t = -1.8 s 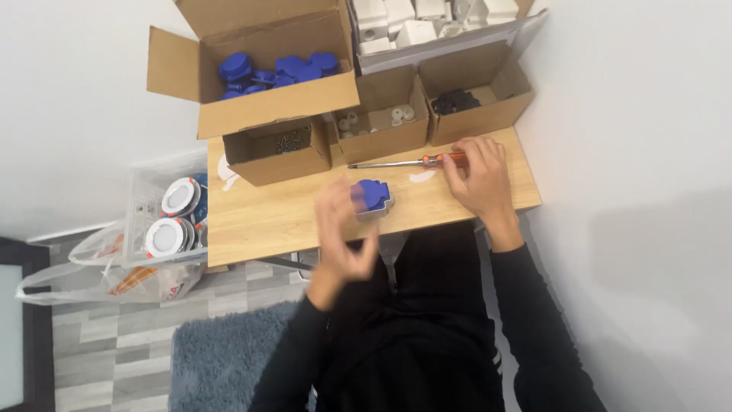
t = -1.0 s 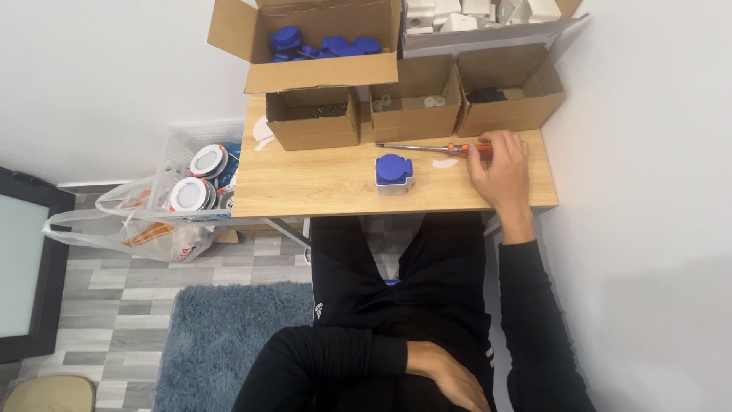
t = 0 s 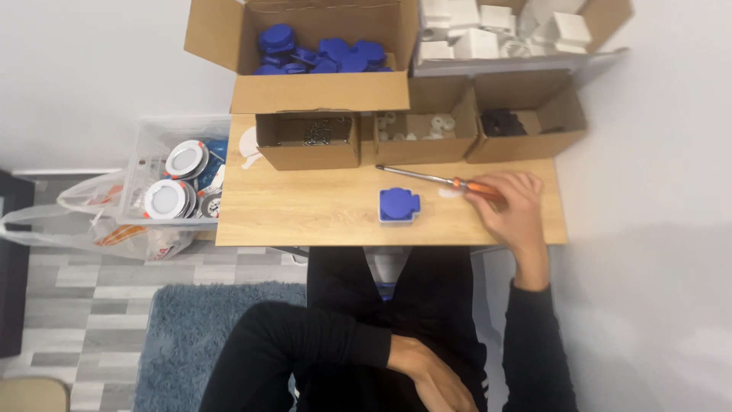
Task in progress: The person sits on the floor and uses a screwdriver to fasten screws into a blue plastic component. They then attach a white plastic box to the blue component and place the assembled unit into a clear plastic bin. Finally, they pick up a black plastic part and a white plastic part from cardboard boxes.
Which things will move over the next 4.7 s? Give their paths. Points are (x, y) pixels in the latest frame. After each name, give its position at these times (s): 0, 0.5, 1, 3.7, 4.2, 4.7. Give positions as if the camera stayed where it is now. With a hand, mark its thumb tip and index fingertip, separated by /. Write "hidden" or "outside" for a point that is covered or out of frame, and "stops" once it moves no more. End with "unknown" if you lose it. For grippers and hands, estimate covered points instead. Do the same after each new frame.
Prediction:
orange-handled screwdriver: (455, 183) (494, 178) (366, 129) (637, 71) (639, 68) (593, 96)
small metal screw: hidden hidden hidden (400, 56) (398, 52) (393, 42)
left hand: outside (452, 397)/(461, 391) (462, 370)/(462, 370) (398, 27)/(397, 6) (391, 21)/outside (397, 46)/(393, 35)
right hand: (467, 193)/(476, 184) (520, 183)/(539, 174) (400, 145)/(401, 138) (679, 61)/(709, 63) (625, 102)/(686, 71) unknown

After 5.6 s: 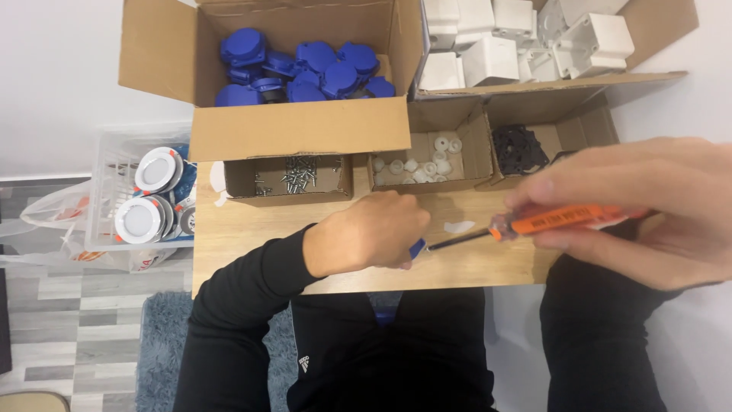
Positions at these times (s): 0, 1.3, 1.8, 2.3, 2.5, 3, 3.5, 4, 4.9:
orange-handled screwdriver: (499, 228) (466, 192) (463, 191) (464, 190) (462, 194) (467, 202) (463, 198) (460, 206) (463, 200)
small metal screw: (426, 250) hidden (423, 213) (428, 217) stops
left hand: (398, 258)/(394, 242) (422, 290)/(446, 217) (418, 279)/(438, 225) (419, 277)/(422, 236) (420, 278)/(424, 236) (419, 278)/(434, 230) stops
right hand: (550, 236)/(523, 188) (451, 194)/(477, 146) (510, 180)/(468, 121) (435, 211)/(453, 145) (444, 230)/(450, 146) (484, 219)/(462, 165) (458, 239)/(456, 147) (470, 220)/(452, 169) (454, 216)/(464, 159)

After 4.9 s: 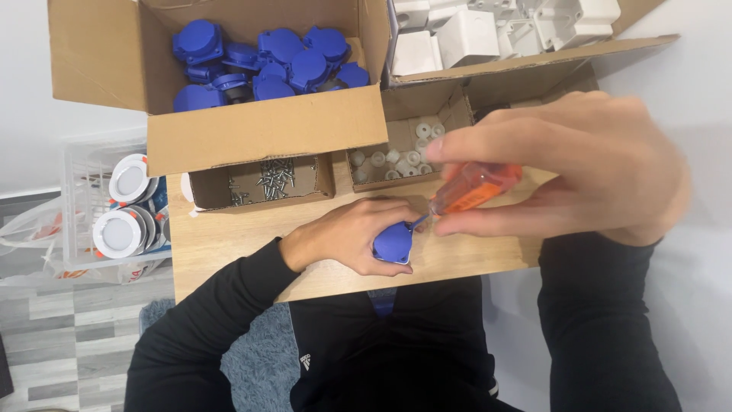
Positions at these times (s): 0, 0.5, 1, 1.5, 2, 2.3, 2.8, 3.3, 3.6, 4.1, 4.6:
orange-handled screwdriver: (444, 204) (445, 212) (443, 213) (455, 219) (442, 215) (442, 216) (442, 216) (456, 227) (443, 225) (441, 214) (361, 196)
right hand: (437, 220)/(441, 159) (496, 215)/(430, 150) (443, 236)/(437, 172) (489, 239)/(435, 200) (437, 238)/(428, 172) (486, 257)/(426, 184) (435, 227)/(432, 200) (492, 204)/(437, 224) (467, 244)/(447, 227) (465, 235)/(435, 193) (408, 223)/(377, 195)

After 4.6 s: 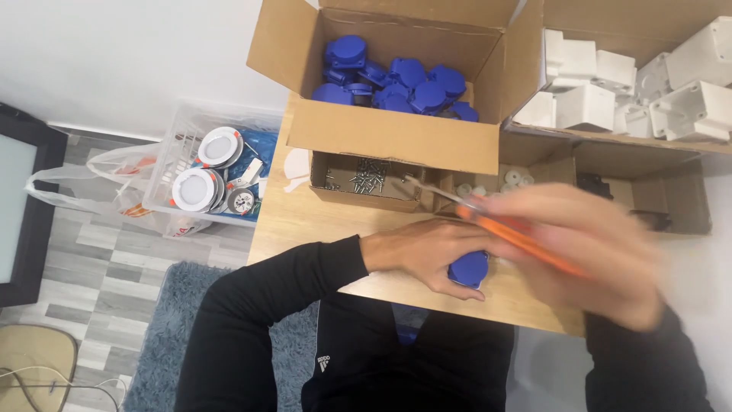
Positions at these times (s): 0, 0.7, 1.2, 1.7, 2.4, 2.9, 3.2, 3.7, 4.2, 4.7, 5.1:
orange-handled screwdriver: (471, 209) (422, 175) (495, 185) (690, 176) outside outside (718, 192) (629, 292) (608, 275) (599, 247) (609, 248)
blue socket cover on white box: (468, 269) (469, 268) (473, 273) (493, 286) (493, 286) (493, 286) (493, 286) (493, 286) (489, 272) stops
small metal screw: hidden hidden (392, 167) (443, 147) (505, 124) (498, 126) (477, 144) (521, 305) (543, 291) (542, 267) (564, 271)
left hand: (480, 299)/(494, 259) (476, 300)/(498, 254) (494, 315)/(510, 273) (586, 319)/(588, 269) (547, 145)/(546, 130) (528, 128)/(551, 123) (501, 140)/(530, 146) (440, 293)/(498, 270) (444, 256)/(465, 249) (458, 289)/(453, 257) (461, 291)/(452, 259)
right hand: (506, 246)/(490, 212) (423, 191)/(431, 188) (534, 209)/(583, 183) outside outside outside outside (700, 305)/(650, 271) (635, 287)/(631, 254) (611, 255)/(628, 222) (623, 260)/(637, 192)

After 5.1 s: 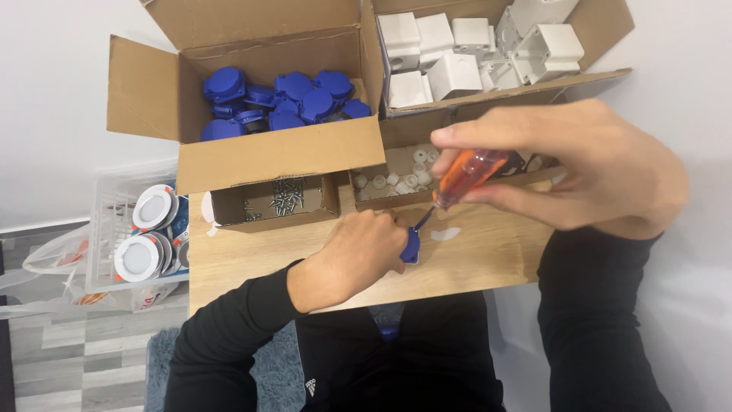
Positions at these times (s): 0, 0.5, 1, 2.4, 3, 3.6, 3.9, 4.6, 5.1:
orange-handled screwdriver: (445, 197) (441, 189) (446, 182) (447, 192) (445, 189) (448, 188) (450, 181) (449, 190) (453, 190)
small metal screw: (415, 230) (417, 229) (418, 227) (423, 223) (425, 223) (427, 223) (429, 222) (435, 221) (440, 220)
left hand: (403, 271)/(386, 244) (401, 271)/(386, 239) (400, 271)/(382, 247) (400, 269)/(383, 243) (400, 270)/(384, 242) (401, 270)/(386, 246) (401, 269)/(395, 234) (403, 271)/(393, 227) (403, 272)/(404, 211)
right hand: (468, 203)/(438, 140) (426, 208)/(430, 134) (425, 193)/(433, 134) (468, 183)/(430, 142) (413, 207)/(426, 150) (433, 222)/(423, 153) (402, 218)/(433, 151) (424, 213)/(421, 157) (450, 201)/(414, 143)

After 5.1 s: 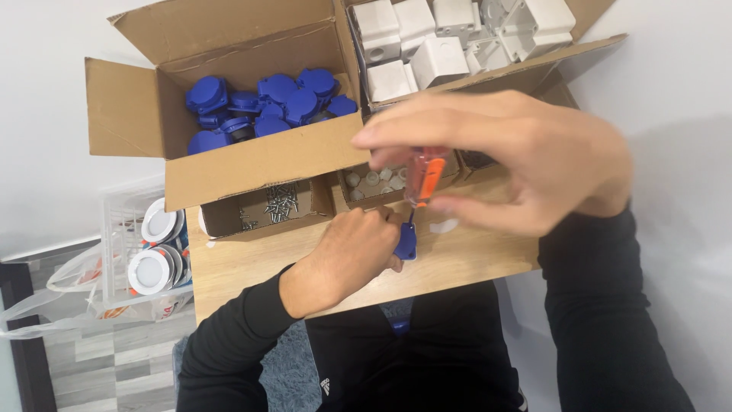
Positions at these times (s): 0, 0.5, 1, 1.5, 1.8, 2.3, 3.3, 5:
orange-handled screwdriver: (421, 192) (425, 187) (426, 199) (429, 191) (431, 190) (441, 195) (445, 190) (559, 175)
left hand: (401, 270)/(397, 207) (400, 269)/(384, 231) (401, 269)/(396, 211) (400, 267)/(387, 229) (398, 264)/(404, 218) (399, 266)/(385, 231) (399, 269)/(386, 224) (405, 264)/(424, 215)
right hand: (421, 204)/(373, 147) (395, 197)/(400, 161) (423, 205)/(375, 172) (407, 209)/(402, 165) (394, 243)/(410, 170) (449, 207)/(406, 166) (443, 207)/(425, 173) (599, 161)/(567, 173)

